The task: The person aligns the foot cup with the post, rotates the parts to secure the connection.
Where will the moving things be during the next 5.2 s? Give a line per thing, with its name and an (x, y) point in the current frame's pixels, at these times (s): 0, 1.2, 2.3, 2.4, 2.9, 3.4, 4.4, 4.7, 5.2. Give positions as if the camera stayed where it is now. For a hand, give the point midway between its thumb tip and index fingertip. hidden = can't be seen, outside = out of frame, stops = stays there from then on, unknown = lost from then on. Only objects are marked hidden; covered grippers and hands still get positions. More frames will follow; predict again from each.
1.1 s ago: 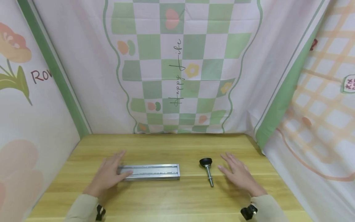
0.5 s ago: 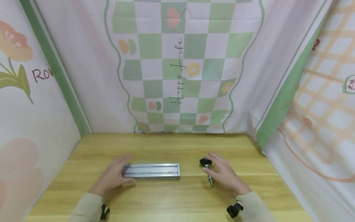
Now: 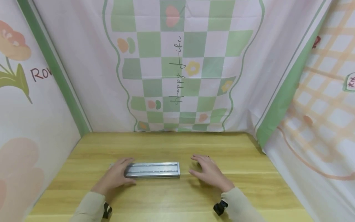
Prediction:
silver aluminum post: (151, 170) (153, 170) (154, 171) (153, 171) (154, 169) (154, 167) (158, 157) (160, 154) (166, 150)
left hand: (143, 170) (144, 171) (146, 171) (146, 171) (146, 170) (146, 169) (151, 163) (155, 162) (165, 161)
right hand: (198, 163) (182, 169) (180, 173) (180, 173) (180, 172) (180, 168) (180, 151) (181, 146) (183, 136)

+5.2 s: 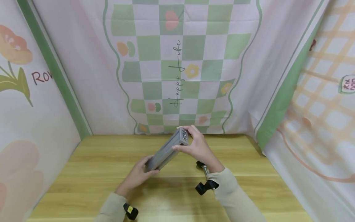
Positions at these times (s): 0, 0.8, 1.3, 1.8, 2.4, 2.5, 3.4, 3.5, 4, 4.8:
silver aluminum post: (166, 152) (175, 154) (179, 155) (181, 155) (181, 155) (181, 155) (181, 155) (180, 155) stops
left hand: (165, 163) (181, 163) (187, 163) (189, 163) (190, 161) (189, 159) (187, 151) (186, 151) (185, 151) (183, 154)
right hand: (182, 138) (183, 132) (183, 132) (185, 131) (186, 131) (186, 130) (189, 129) (189, 129) (188, 132) (192, 133)

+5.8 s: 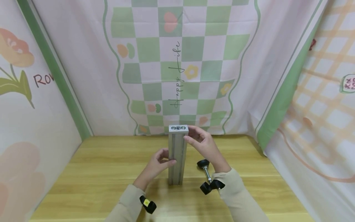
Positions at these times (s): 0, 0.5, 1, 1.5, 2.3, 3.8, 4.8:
black foot cup with threaded stem: (206, 171) (206, 171) (206, 171) (206, 171) (206, 171) (207, 173) (206, 156)
left hand: (182, 157) (183, 143) stops
right hand: (192, 133) (193, 134) (194, 135) (201, 141) (208, 157) (208, 165) (216, 147)

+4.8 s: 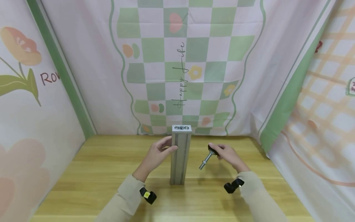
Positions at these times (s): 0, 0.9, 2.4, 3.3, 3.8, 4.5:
black foot cup with threaded stem: (209, 157) (212, 137) (202, 108) (187, 108) (184, 110) (183, 112)
right hand: (219, 148) (222, 125) (210, 93) (191, 93) (187, 97) (189, 97)

